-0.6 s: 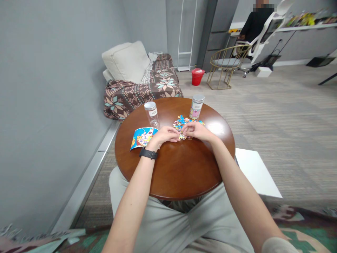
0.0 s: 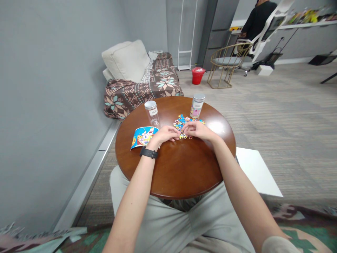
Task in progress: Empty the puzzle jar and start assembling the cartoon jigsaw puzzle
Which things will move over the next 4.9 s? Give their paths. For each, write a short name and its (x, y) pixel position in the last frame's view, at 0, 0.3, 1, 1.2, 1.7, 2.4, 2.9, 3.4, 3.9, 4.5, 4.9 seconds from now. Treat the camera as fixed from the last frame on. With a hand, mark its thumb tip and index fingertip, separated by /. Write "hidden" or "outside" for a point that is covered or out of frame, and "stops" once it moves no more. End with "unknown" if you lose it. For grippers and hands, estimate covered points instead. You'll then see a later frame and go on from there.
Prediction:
left hand: (180, 137)/(180, 136) (180, 137)/(180, 136) (180, 137)/(180, 136) (181, 138)/(180, 136) (181, 139)/(180, 136) (181, 139)/(180, 136) (181, 140)/(181, 136) (179, 140)/(182, 138) (181, 142)/(182, 139) stops

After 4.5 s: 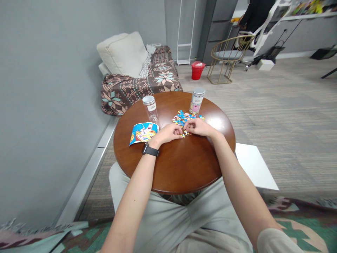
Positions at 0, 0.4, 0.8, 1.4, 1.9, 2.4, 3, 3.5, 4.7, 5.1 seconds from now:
yellow and white puzzle piece: (183, 135) (183, 137) (184, 138) (183, 139) (181, 137) (185, 136) (183, 134) (181, 133) (181, 126) (183, 127)
white and yellow patterned puzzle piece: (186, 132) (186, 131) (187, 127) (186, 130) (185, 132) (185, 129) (186, 129) (186, 128) (186, 124) (186, 124)
left hand: (183, 138)/(182, 136) (182, 139)/(182, 138) (184, 141)/(182, 140) (177, 137)/(182, 139) (176, 138)/(179, 138) (179, 136)/(182, 134) (183, 134)/(185, 137) (181, 131)/(182, 131) (182, 127)/(180, 125) (183, 127)/(181, 126)
right hand: (188, 130)/(185, 131) (188, 128)/(185, 128) (189, 125)/(184, 126) (189, 129)/(184, 130) (187, 130)/(184, 130) (185, 128)/(183, 128) (187, 128)/(184, 127) (189, 128)/(185, 127) (186, 126)/(186, 120) (185, 126)/(186, 121)

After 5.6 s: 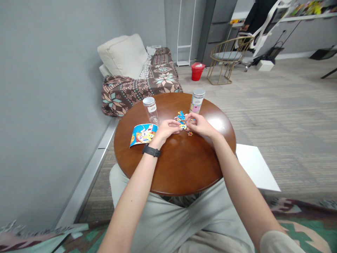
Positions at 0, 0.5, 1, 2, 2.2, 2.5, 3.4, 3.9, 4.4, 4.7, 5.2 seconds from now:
yellow and white puzzle piece: (182, 126) (181, 126) (182, 127) (183, 131) (180, 141) (178, 143) (182, 146) stops
white and yellow patterned puzzle piece: (185, 126) (185, 125) (185, 125) (185, 129) (182, 136) (181, 140) (185, 145) stops
left hand: (185, 129)/(180, 126) (181, 125)/(180, 124) (183, 126)/(180, 125) (181, 132)/(179, 129) (178, 141)/(178, 140) (177, 146)/(176, 143) (180, 158)/(184, 148) stops
right hand: (186, 127)/(186, 122) (186, 126)/(187, 121) (185, 125)/(187, 121) (184, 129)/(185, 125) (184, 134)/(183, 132) (184, 137)/(182, 135) (189, 144)/(187, 145) (189, 145)/(186, 147) (188, 145)/(185, 144) stops

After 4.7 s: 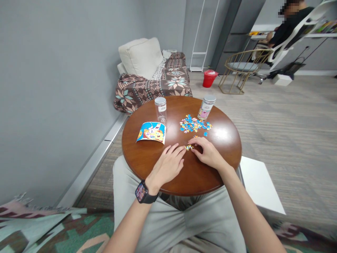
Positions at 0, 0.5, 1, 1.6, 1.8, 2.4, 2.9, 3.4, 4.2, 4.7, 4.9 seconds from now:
left hand: (183, 160)/(187, 150) (183, 160)/(187, 150) (183, 160)/(187, 150) (183, 160)/(187, 150) (183, 160)/(187, 150) (183, 160)/(188, 150) (182, 160)/(186, 150) (181, 160)/(185, 148) (178, 160)/(186, 150) (184, 117)/(183, 125) (186, 129)/(184, 133)
right hand: (193, 149)/(189, 146) (193, 148)/(190, 147) (192, 150)/(188, 148) (192, 147)/(191, 148) (193, 147)/(191, 149) (192, 151)/(187, 153) (194, 149)/(191, 154) (195, 146)/(192, 150) (201, 141)/(198, 145) (205, 139)/(200, 144) (204, 139)/(200, 144)

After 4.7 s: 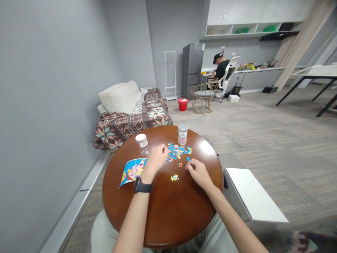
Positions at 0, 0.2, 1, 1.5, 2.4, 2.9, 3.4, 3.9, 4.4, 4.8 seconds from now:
yellow puzzle piece: hidden hidden hidden (172, 161) (178, 162) (177, 163) (177, 161) (177, 162) (179, 166) (182, 169)
left hand: (165, 150)/(167, 157) (170, 160)/(170, 164) (166, 161)/(166, 159) (168, 162)/(168, 161) (176, 165)/(176, 164) (174, 163)/(177, 165) (175, 163)/(175, 163) (176, 165)/(175, 162) (177, 168)/(179, 168) (181, 170)/(179, 171)
right hand: (189, 166)/(187, 172) (189, 166)/(187, 172) (188, 167)/(184, 160) (182, 172)/(178, 164) (182, 172)/(177, 167) (184, 171)/(179, 172) (187, 168)/(183, 171) (187, 167)/(184, 170) (183, 171)/(180, 170) (185, 169)/(181, 167)

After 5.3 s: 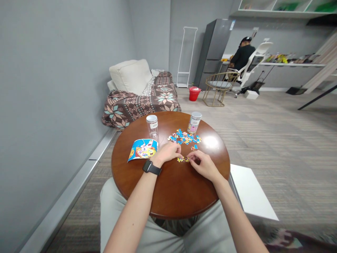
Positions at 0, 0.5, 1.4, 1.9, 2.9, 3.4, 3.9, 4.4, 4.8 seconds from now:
right hand: (191, 159)/(187, 158) (188, 161)/(188, 163) stops

